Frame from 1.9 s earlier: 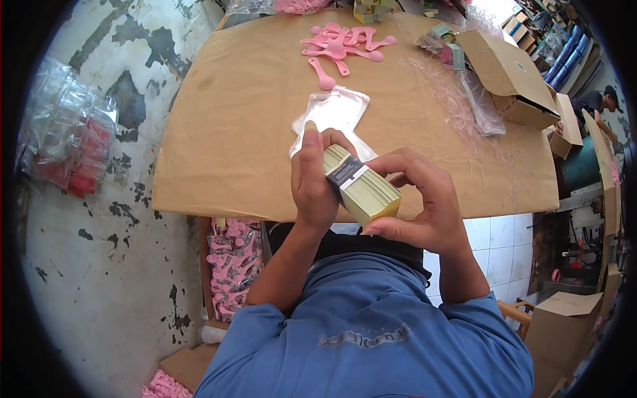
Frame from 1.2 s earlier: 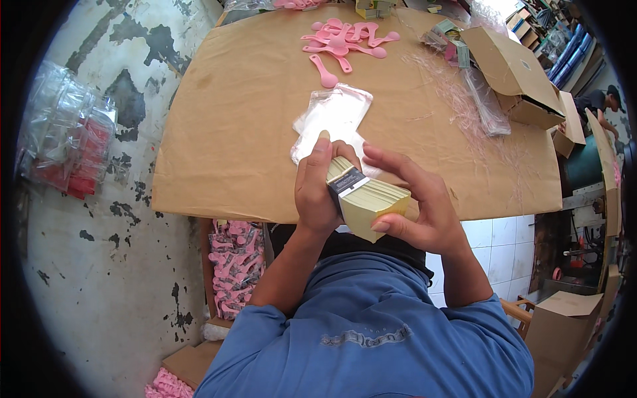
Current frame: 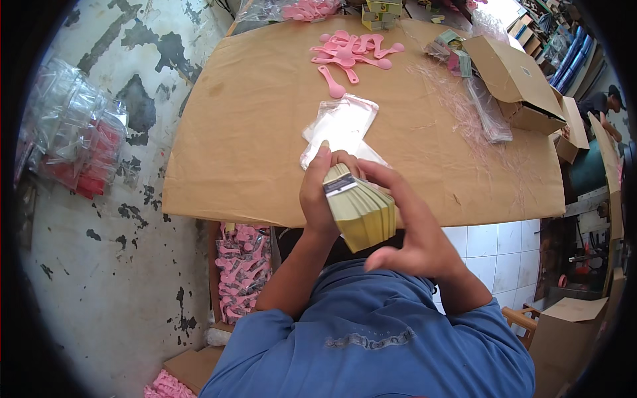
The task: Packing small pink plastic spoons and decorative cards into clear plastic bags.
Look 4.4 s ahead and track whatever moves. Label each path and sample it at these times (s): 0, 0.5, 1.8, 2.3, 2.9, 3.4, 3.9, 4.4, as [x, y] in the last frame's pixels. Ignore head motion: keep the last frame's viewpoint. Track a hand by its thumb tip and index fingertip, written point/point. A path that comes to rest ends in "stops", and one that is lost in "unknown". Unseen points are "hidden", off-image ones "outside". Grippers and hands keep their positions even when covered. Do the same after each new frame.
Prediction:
stack of decorative cards: [358, 207] [334, 230] [354, 215] [398, 153] [397, 165] [399, 157] [394, 145] [404, 152]
black and white paper band: [339, 186] [330, 210] [346, 210] [393, 168] [395, 165] [397, 156] [397, 142] [406, 146]
left hand: [322, 146]/[351, 184] [326, 158]/[349, 206] [289, 168]/[365, 157] [386, 190]/[377, 144] [385, 192]/[374, 146] [407, 182]/[394, 134] [402, 161]/[381, 136] [398, 158]/[384, 142]
right hand: [363, 254]/[368, 166] [398, 189]/[399, 146] [393, 204]/[348, 242] [396, 185]/[381, 166] [408, 188]/[419, 145] [409, 179]/[414, 139] [433, 143]/[426, 103] [438, 171]/[443, 124]

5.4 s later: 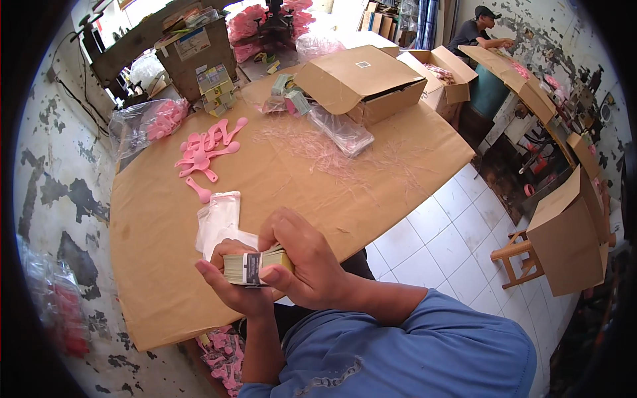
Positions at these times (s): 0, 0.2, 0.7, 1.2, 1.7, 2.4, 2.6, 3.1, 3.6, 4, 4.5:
stack of decorative cards: [256, 268] [255, 274] [276, 319] [256, 270] [244, 256] [216, 228] [217, 239] [209, 238] [228, 241] [210, 277] [233, 268]
black and white paper band: [253, 269] [258, 275] [269, 314] [266, 264] [247, 252] [214, 220] [216, 231] [207, 230] [213, 230] [284, 220] [296, 54]
left hand: [193, 266]/[243, 260] [196, 261]/[246, 267] [224, 257]/[268, 290] [206, 252]/[244, 260] [188, 250]/[233, 248] [159, 238]/[198, 226] [158, 247]/[202, 233] [153, 246]/[194, 230] [174, 235]/[205, 211] [159, 256]/[187, 255] [172, 254]/[211, 256]
right hand: [257, 278]/[272, 241] [257, 275]/[259, 220] [259, 215]/[264, 176] [254, 290]/[249, 201] [279, 253]/[258, 201] [283, 395]/[226, 344] [265, 297]/[253, 217] [269, 383]/[226, 343] [249, 268]/[248, 213] [287, 203]/[283, 197] [286, 66]/[295, 61]

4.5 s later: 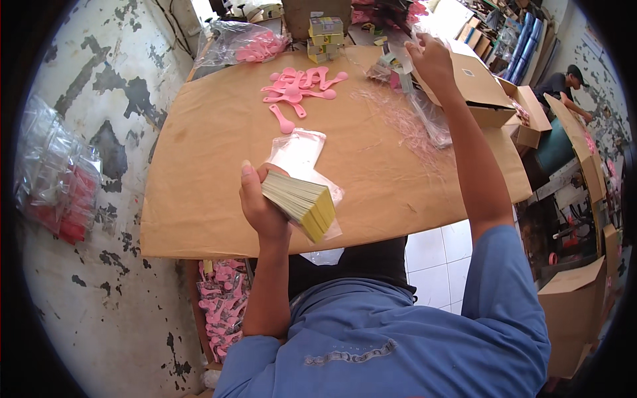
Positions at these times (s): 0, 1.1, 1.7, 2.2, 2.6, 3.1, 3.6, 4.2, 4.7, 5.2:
stack of decorative cards: [299, 203] [344, 170] [365, 139] [358, 137] stops
clear plastic bag: hidden hidden hidden hidden hidden [304, 194] [296, 193] [302, 182] [293, 160] [305, 170]
blue illustrated card: hidden hidden hidden hidden hidden hidden hidden [364, 138] [354, 154] [328, 174]
left hand: [238, 167]/[279, 183] [279, 158]/[293, 155] [250, 194]/[258, 212] [240, 221]/[247, 237] [227, 232]/[237, 247] [274, 210]/[283, 222] [291, 178]/[305, 178] [295, 168]/[301, 164] [296, 149]/[300, 140] [304, 156]/[308, 146]
right hand: [403, 42]/[410, 41] [356, 160]/[347, 167] [366, 129]/[372, 139] [359, 129]/[371, 126] [336, 186]/[335, 167] [327, 182]/[331, 178] [315, 201]/[311, 191] [369, 142]/[381, 143] [377, 150]/[375, 149] [344, 176]/[343, 173]

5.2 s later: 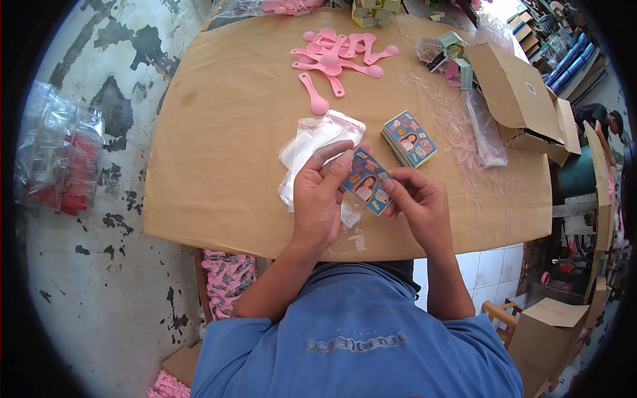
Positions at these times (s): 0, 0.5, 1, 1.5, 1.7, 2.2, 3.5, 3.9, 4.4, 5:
pile of pink plastic spoons: [337, 54] [337, 54] [337, 54] [337, 54] [337, 54] [324, 62] [319, 77] stops
clear plastic bag: [340, 169] [354, 171] [335, 188] [271, 174] [249, 175] [266, 190] [310, 173] [302, 173] [338, 181] [343, 196]
blue illustrated card: [366, 180] [339, 165] [327, 181] [271, 174] [249, 177] [265, 190] [302, 167] [295, 167] [340, 187] [345, 206]
pink plastic spoon: hidden hidden hidden hidden hidden hidden [296, 155] [291, 157] [339, 188] [342, 207]
left hand: [343, 155]/[349, 141] [348, 167]/[351, 147] [324, 158]/[317, 116] [258, 149]/[265, 129] [231, 156]/[241, 136] [248, 171]/[266, 153] [283, 141]/[308, 123] [291, 138]/[317, 120] [326, 166]/[341, 141] [353, 201]/[346, 151]
right hand: [385, 186]/[383, 178] [370, 172]/[374, 165] [349, 188]/[355, 192] [345, 188]/[343, 179] [363, 88]/[363, 84] [344, 60]/[351, 57] [339, 188]/[348, 158] [368, 179]/[357, 162] [350, 185]/[358, 131] [366, 157]/[365, 141]

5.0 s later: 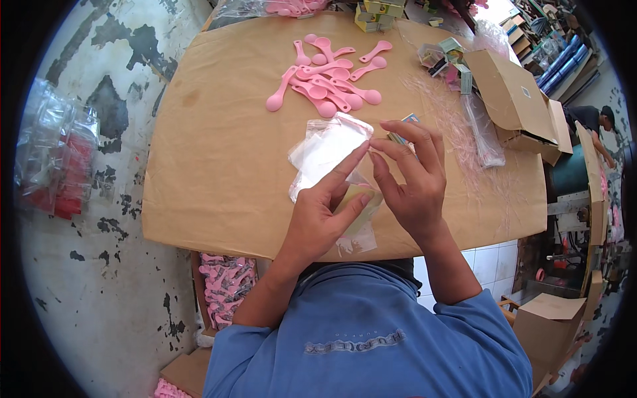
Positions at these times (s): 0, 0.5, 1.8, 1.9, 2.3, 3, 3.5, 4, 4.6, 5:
clear plastic bag: [358, 196] [351, 204] [350, 202] [353, 195] [243, 152] [221, 163] stops
blue illustrated card: [358, 206] [351, 206] [350, 203] [353, 196] [244, 152] [225, 166] stops
pink plastic spoon: [355, 207] [349, 207] [351, 204] [351, 197] [240, 153] [218, 161] stops
clear plastic bag: hidden hidden hidden hidden [355, 198] [348, 191] [319, 191] [302, 176] [318, 184] [320, 178]
blue illustrated card: hidden hidden hidden hidden hidden hidden hidden [423, 134] [371, 187] [352, 196]
left hand: [364, 201]/[356, 152] [356, 192]/[355, 166] [342, 194]/[336, 175] [349, 198]/[343, 168] [233, 173]/[243, 147] [230, 200]/[242, 190] [319, 184]/[332, 181] [316, 179]/[323, 170] [315, 171]/[319, 157] [327, 174]/[330, 160]
right hand: [378, 158]/[379, 142] [446, 125]/[450, 122] [368, 187]/[369, 174] [369, 183]/[376, 159] [363, 195]/[363, 175] [371, 191]/[373, 182] [389, 180]/[395, 161] [430, 136]/[435, 141] [385, 186]/[380, 184] [372, 198]/[368, 190]

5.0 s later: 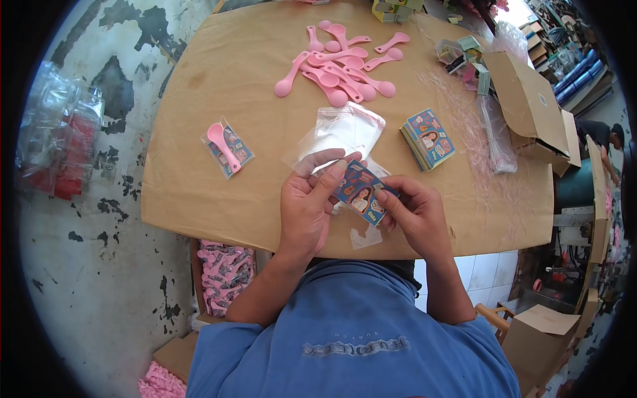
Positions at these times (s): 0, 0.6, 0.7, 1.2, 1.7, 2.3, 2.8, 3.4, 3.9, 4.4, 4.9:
clear plastic bag: [328, 169] [336, 173] [336, 178] [330, 180] [281, 169] [238, 163] [298, 165] [332, 179] [321, 186] [350, 179] [358, 195]
blue illustrated card: [360, 191] [339, 176] [341, 185] [325, 177] [282, 169] [239, 162] [290, 160] [325, 172] [312, 177] [348, 189] [357, 206]
pink plastic spoon: hidden hidden hidden hidden hidden [374, 128] [307, 169] [319, 155] [305, 160] [347, 205] [351, 222]
left hand: [336, 166]/[340, 151] [350, 175]/[343, 138] [336, 166]/[322, 121] [323, 154]/[321, 121] [257, 146]/[260, 118] [203, 153]/[221, 125] [249, 143]/[274, 116] [319, 143]/[341, 127] [302, 143]/[331, 126] [339, 175]/[347, 140] [360, 195]/[352, 141]
right hand: [381, 195]/[377, 186] [365, 184]/[363, 178] [361, 191]/[361, 184] [349, 184]/[365, 186] [373, 80]/[371, 71] [399, 116]/[405, 104] [351, 185]/[352, 175] [349, 195]/[371, 159] [368, 184]/[350, 165] [359, 183]/[363, 151] [381, 158]/[382, 139]

